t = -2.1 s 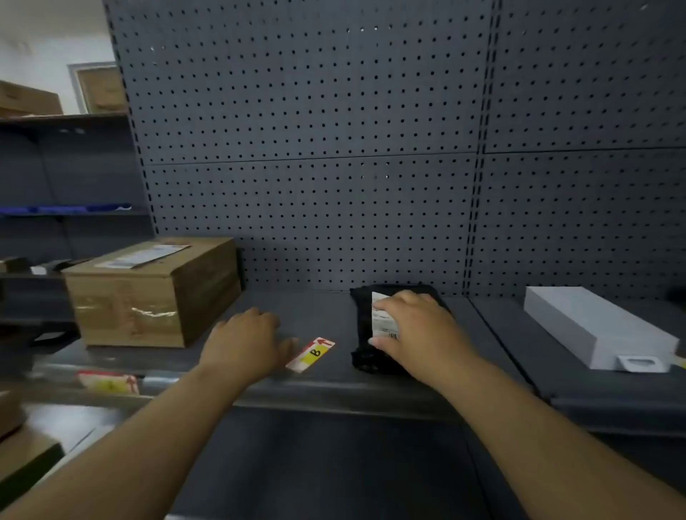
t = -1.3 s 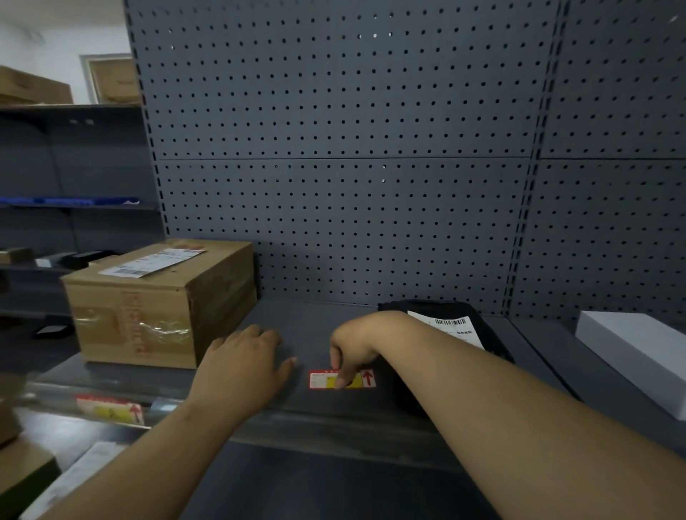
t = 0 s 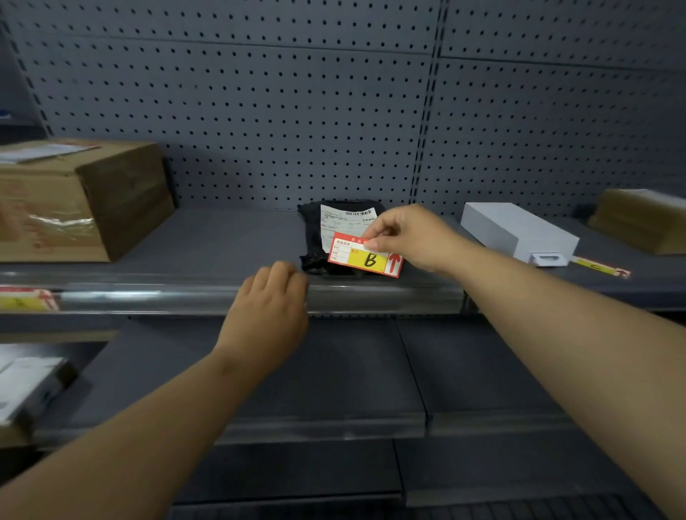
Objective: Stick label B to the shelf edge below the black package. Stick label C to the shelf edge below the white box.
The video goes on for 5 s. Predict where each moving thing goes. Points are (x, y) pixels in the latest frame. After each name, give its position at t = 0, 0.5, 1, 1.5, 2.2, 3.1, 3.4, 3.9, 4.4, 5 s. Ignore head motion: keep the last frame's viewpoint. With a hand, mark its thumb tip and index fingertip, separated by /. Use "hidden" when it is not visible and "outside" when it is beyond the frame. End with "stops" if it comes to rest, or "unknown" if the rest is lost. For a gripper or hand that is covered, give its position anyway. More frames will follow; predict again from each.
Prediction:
red and yellow label B: (366, 255) (355, 266) (348, 287) (348, 289) stops
red and yellow label C: (600, 267) (600, 267) (600, 267) (600, 267) (600, 267) (636, 264) (629, 263) (627, 239) (633, 245) (609, 256)
left hand: (286, 316)/(293, 293) (290, 317)/(287, 300) (290, 324)/(287, 313) (294, 317)/(291, 304) (317, 300)/(309, 290) (563, 257)/(546, 243) (562, 273)/(545, 257) (550, 287)/(534, 285) (531, 306)/(524, 295) (550, 297)/(538, 284)
right hand: (364, 247)/(360, 243) (354, 256)/(350, 251) (346, 277)/(343, 274) (345, 279)/(341, 274) (363, 257)/(358, 243) (611, 264)/(661, 271) (610, 279)/(618, 273) (616, 242)/(608, 240) (599, 251)/(614, 246) (590, 258)/(584, 255)

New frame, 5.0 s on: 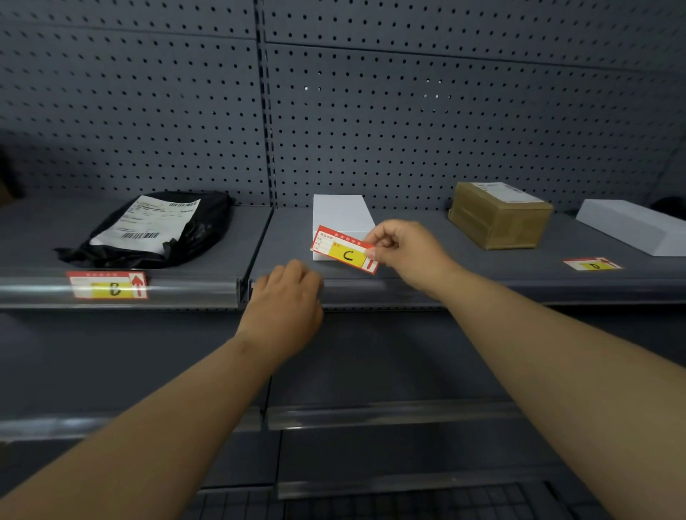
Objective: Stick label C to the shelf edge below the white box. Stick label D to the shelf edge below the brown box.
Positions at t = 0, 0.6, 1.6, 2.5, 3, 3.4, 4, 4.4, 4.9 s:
red and yellow label C: (346, 249) (349, 249) (349, 252) (347, 266) (347, 282) (348, 281) (348, 281) (328, 282) (328, 282)
left hand: (317, 291)/(318, 278) (321, 300)/(328, 276) (325, 300)/(331, 273) (330, 298)/(336, 280) (311, 321)/(327, 292) (316, 321)/(329, 285) (318, 317)/(328, 284) (406, 294)/(402, 273) (565, 265)/(545, 248)
right hand: (365, 252)/(361, 249) (367, 252)/(363, 248) (367, 253)/(364, 250) (368, 262)/(362, 260) (363, 271)/(360, 268) (365, 271)/(362, 265) (369, 264)/(364, 252) (463, 244)/(459, 232) (605, 245)/(601, 228)

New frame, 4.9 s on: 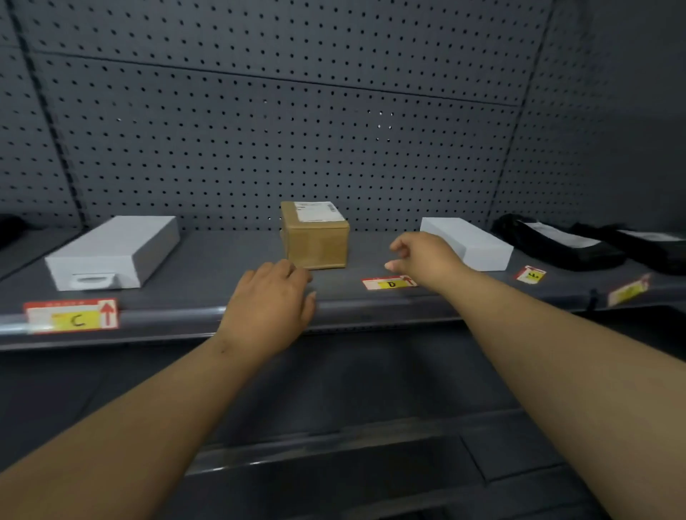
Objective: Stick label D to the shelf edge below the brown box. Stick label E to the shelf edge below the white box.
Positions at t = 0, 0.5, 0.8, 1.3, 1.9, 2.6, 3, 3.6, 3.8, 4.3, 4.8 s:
red and yellow label D: (389, 283) (383, 283) (390, 280) (339, 264) (314, 283) (316, 289) (314, 296) (317, 304) (317, 305) (328, 304) (328, 304)
left hand: (315, 286)/(309, 268) (325, 297)/(315, 284) (311, 298)/(301, 292) (272, 335)/(269, 321) (281, 319)/(279, 302) (288, 317)/(289, 297) (287, 320)/(290, 301) (281, 332)/(289, 301) (276, 337)/(288, 303) (309, 318)/(312, 292) (467, 272)/(451, 251)
right hand: (385, 263)/(391, 246) (388, 285)/(404, 279) (387, 285)/(409, 281) (343, 266)/(334, 261) (324, 280)/(314, 273) (326, 286)/(315, 279) (323, 292)/(310, 283) (327, 298)/(316, 283) (328, 298)/(315, 281) (359, 277)/(353, 253) (512, 247)/(508, 229)

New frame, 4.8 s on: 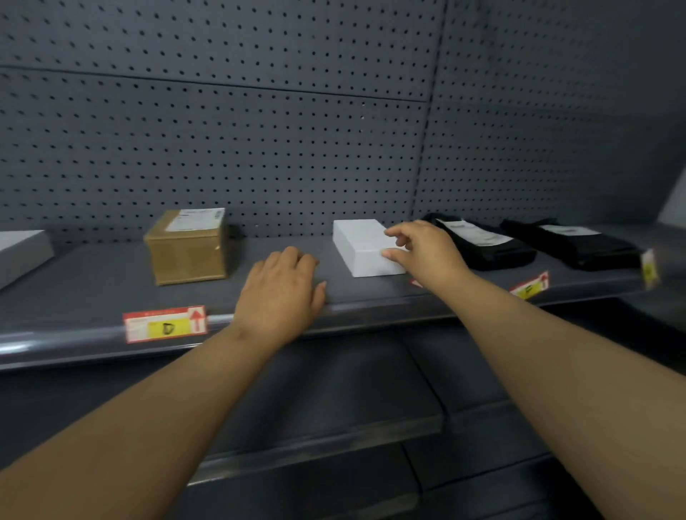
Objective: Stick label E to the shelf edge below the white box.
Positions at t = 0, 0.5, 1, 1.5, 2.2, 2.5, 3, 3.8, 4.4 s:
red and yellow label E: (417, 283) (432, 276) (426, 279) (434, 265) (400, 278) (392, 283) (392, 297) (391, 302) (397, 301)
left hand: (323, 280)/(312, 257) (385, 278)/(369, 258) (375, 276)/(361, 257) (356, 291)/(348, 290) (355, 318)/(351, 304) (359, 313)/(351, 298) (362, 314)/(358, 295) (353, 330)/(359, 309) (388, 312)/(386, 297)
right hand: (382, 250)/(384, 231) (424, 279)/(446, 278) (423, 286)/(434, 267) (440, 259)/(432, 240) (410, 277)/(411, 270) (405, 278)/(398, 271) (400, 288)/(402, 282) (398, 294)/(402, 290) (453, 264)/(453, 249)

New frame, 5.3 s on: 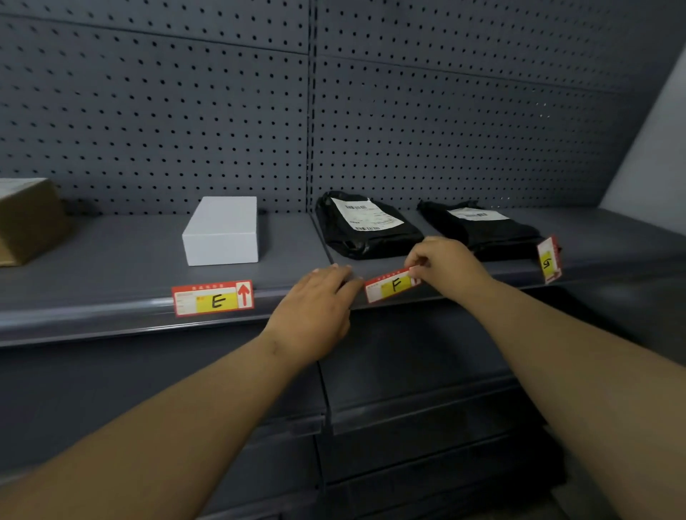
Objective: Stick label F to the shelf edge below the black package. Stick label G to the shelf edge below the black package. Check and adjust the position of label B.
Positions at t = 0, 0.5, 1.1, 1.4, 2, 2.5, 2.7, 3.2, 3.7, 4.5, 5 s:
red and yellow label G: (550, 259) (550, 259) (550, 259) (550, 259) (550, 258) (548, 261) (536, 267) (535, 271) (534, 265) (530, 264) (539, 270)
left hand: (348, 304)/(362, 267) (336, 329)/(359, 287) (335, 326)/(357, 288) (378, 305)/(380, 278) (479, 262)/(475, 234) (511, 254)/(503, 238) (525, 253)/(519, 238) (517, 255)/(519, 254) (513, 258)/(512, 255) (506, 252)/(506, 241) (373, 240)/(352, 225)
right hand: (411, 271)/(406, 269) (410, 277)/(414, 273) (410, 277)/(412, 268) (437, 262)/(438, 249) (552, 240)/(555, 234) (556, 248)/(550, 246) (541, 258)/(537, 257) (531, 263)/(527, 261) (551, 257)/(540, 256) (534, 254)/(534, 241) (405, 238)/(414, 215)

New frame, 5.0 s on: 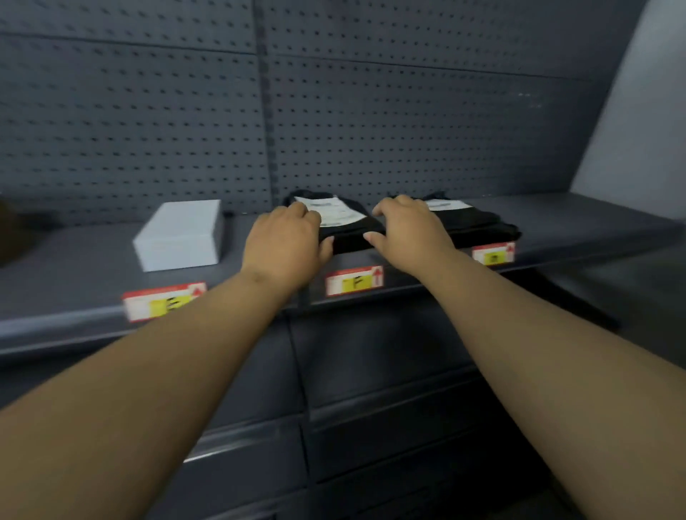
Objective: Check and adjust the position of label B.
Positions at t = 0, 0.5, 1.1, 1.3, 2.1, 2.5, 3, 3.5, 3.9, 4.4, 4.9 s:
left hand: (331, 234)/(312, 220) outside outside outside outside outside outside outside outside outside outside
right hand: (364, 230)/(374, 207) (62, 243)/(92, 211) outside outside outside outside outside outside outside outside outside

